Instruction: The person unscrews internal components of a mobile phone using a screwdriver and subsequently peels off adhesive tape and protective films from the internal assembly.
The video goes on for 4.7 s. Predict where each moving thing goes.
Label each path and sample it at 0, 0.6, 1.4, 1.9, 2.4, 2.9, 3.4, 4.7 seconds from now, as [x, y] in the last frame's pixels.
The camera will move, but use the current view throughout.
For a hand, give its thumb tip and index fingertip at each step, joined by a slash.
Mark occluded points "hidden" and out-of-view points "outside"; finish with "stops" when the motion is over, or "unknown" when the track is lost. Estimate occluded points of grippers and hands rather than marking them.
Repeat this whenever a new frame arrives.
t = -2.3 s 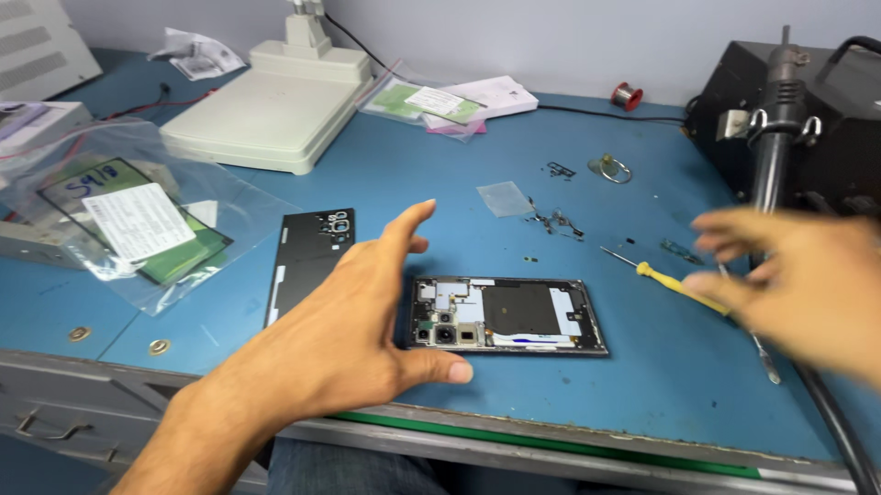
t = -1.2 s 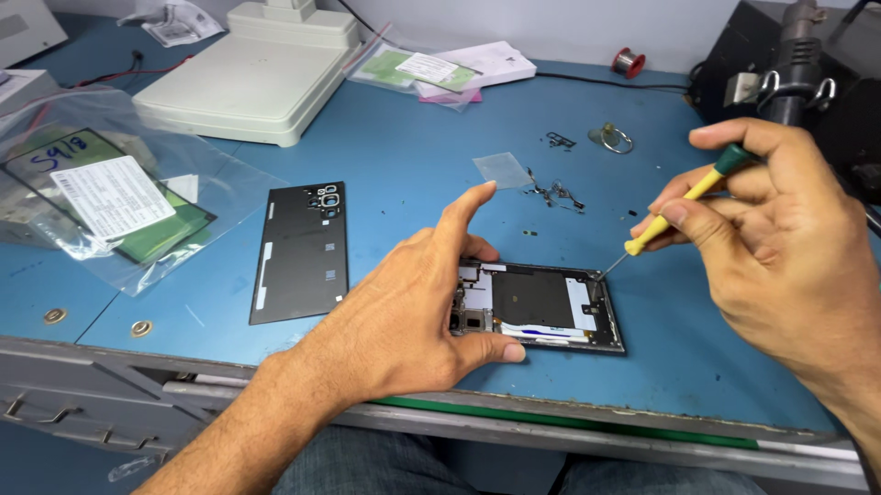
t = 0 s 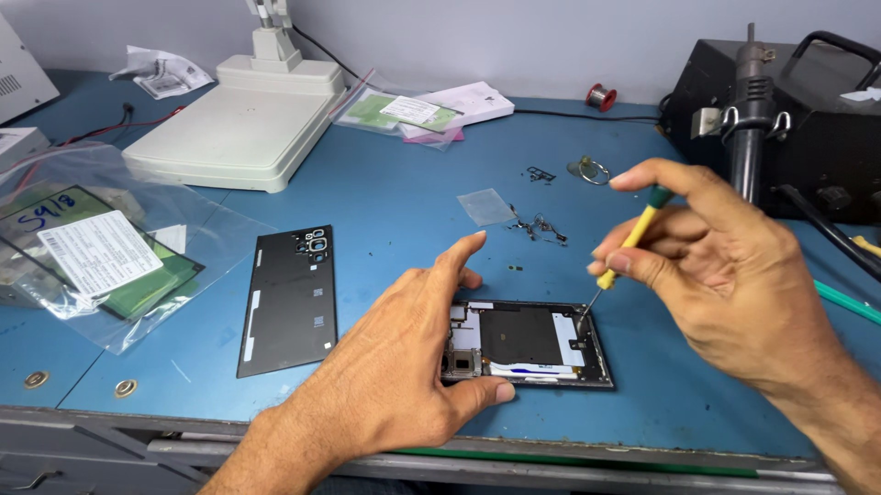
yellow screwdriver with green cap: [628, 247] [620, 248] [628, 241] [634, 245] [637, 241] [744, 211] [738, 232] [757, 239]
left hand: [505, 396]/[474, 242] [511, 393]/[476, 242] [573, 315]/[582, 185] [578, 311]/[578, 189] [577, 316]/[582, 182] [589, 272]/[632, 204] [604, 241]/[634, 161] [374, 236]/[394, 216]
right hand: [619, 255]/[613, 185] [607, 260]/[600, 176] [629, 240]/[623, 172] [636, 238]/[627, 168] [645, 241]/[649, 155] [758, 205]/[768, 151] [744, 215]/[780, 148] [766, 221]/[790, 154]

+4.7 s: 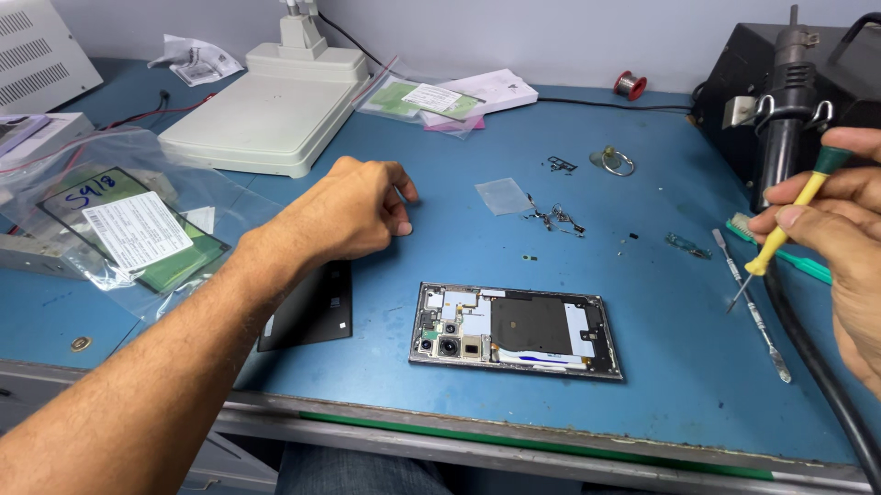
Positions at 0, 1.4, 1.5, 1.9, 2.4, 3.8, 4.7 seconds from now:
yellow screwdriver with green cap: [783, 230] [737, 246] [741, 237] [732, 235] outside [636, 255] [645, 255]
clump of black adhesive scraps: [556, 220] [556, 220] [556, 220] [588, 239] hidden hidden [672, 265]
left hand: [386, 223]/[406, 203] [605, 145]/[618, 120] [564, 160]/[579, 137] [576, 239]/[577, 228] [738, 234]/[738, 215] [558, 322]/[599, 243] [600, 325]/[593, 194]
right hand: [794, 211]/[824, 139] [738, 219]/[761, 155] [750, 216]/[781, 147] [748, 214]/[778, 151] outside [618, 256]/[631, 187] [654, 245]/[641, 183]

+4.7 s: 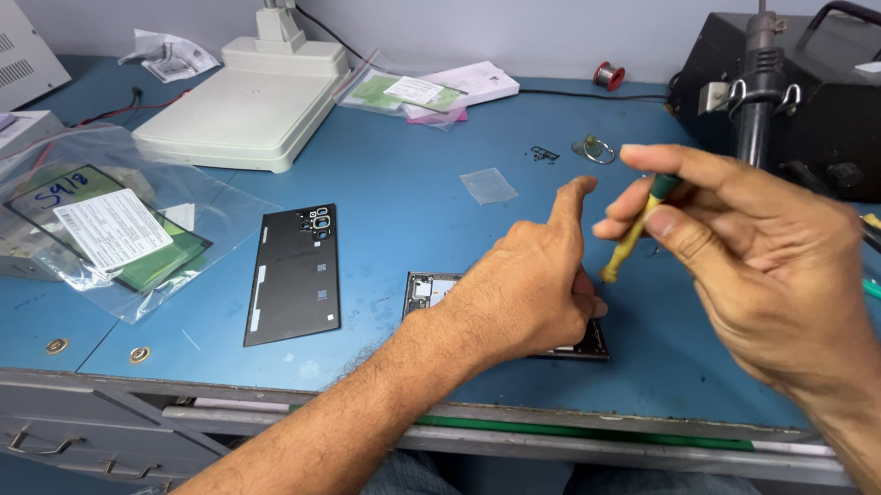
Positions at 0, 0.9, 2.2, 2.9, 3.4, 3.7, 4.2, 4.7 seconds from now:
yellow screwdriver with green cap: [632, 238] [628, 237] [639, 212] [612, 217] [609, 225] [596, 228] [604, 228] [603, 224]
left hand: [589, 310]/[581, 182] [582, 308]/[579, 175] [515, 257]/[540, 161] [530, 306]/[544, 184] [537, 311]/[537, 169] [468, 379]/[462, 179] [449, 373]/[424, 181] [450, 372]/[424, 185]
right hand: [641, 228]/[627, 167] [636, 231]/[632, 159] [666, 196]/[678, 124] [629, 205]/[632, 136] [594, 219]/[610, 157] [595, 215]/[588, 161] [599, 217]/[595, 154] [613, 212]/[606, 150]

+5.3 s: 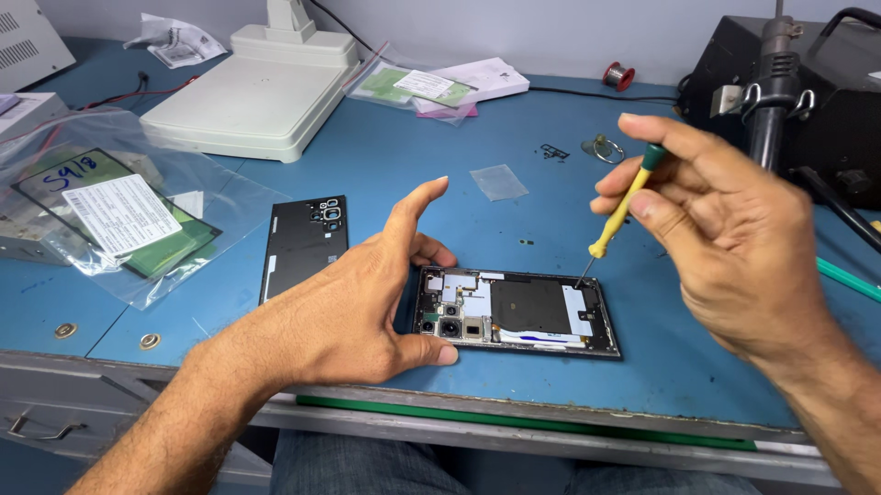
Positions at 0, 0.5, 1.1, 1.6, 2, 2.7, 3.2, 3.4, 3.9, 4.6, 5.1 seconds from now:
yellow screwdriver with green cap: [619, 214] [615, 213] [638, 227] [635, 235] [636, 238] [628, 250] [627, 256] [627, 252] [618, 248] [623, 247] [626, 248]
right hand: [621, 206]/[616, 132] [618, 217]/[622, 121] [646, 233]/[658, 120] [640, 246]/[641, 143] [642, 250]/[643, 147] [622, 270]/[628, 177] [626, 257]/[609, 193] [646, 238]/[626, 181] [630, 248]/[614, 185] [634, 245]/[621, 176] [621, 246]/[615, 158]

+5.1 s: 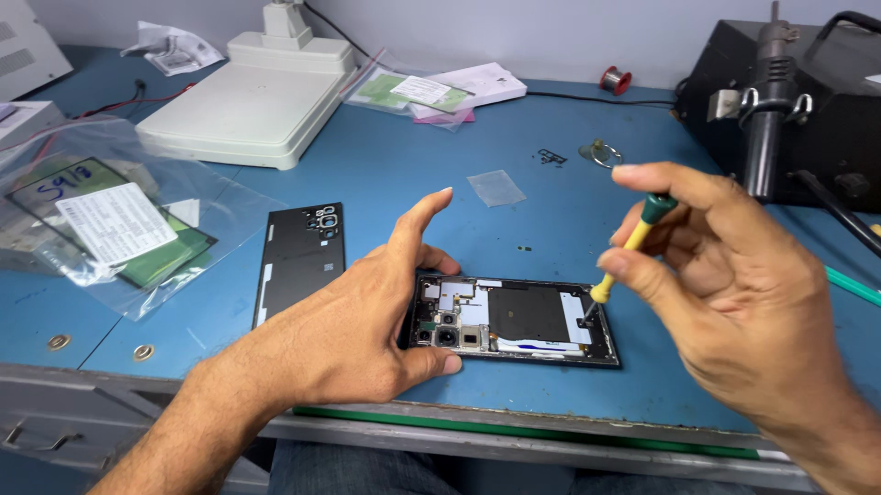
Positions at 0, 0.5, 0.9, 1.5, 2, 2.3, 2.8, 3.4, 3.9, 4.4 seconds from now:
yellow screwdriver with green cap: [625, 257] [643, 253] [644, 278] [639, 291] [642, 298] [629, 296] [626, 292] [625, 298] [624, 291] [619, 288]
left hand: [453, 371]/[438, 192] [470, 383]/[445, 197] [471, 383]/[451, 199] [463, 379]/[444, 194] [457, 373]/[438, 190] stops
right hand: [619, 255]/[613, 167] [656, 261]/[658, 153] [657, 287]/[654, 185] [631, 301]/[644, 213] [636, 296]/[623, 223] [649, 292]/[626, 228] [637, 290]/[612, 219] [625, 302]/[607, 222] [621, 300]/[613, 215] [623, 292]/[612, 208]

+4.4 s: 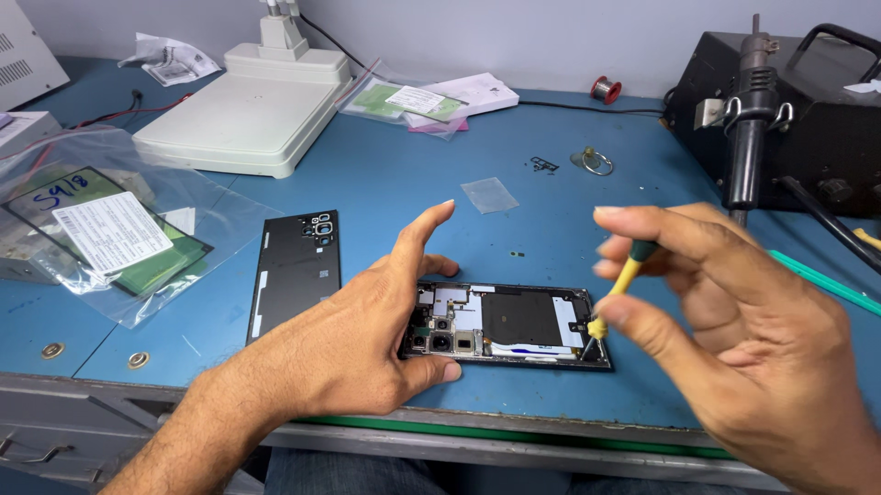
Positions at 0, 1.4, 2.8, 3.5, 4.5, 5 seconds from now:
yellow screwdriver with green cap: [617, 294] [652, 282] [653, 299] [644, 296] [643, 301] [648, 294]
right hand: [621, 298]/[609, 215] [655, 303]/[655, 203] [649, 295]/[635, 223] [655, 297]/[629, 227] [651, 302]/[627, 233] [653, 296]/[638, 219]

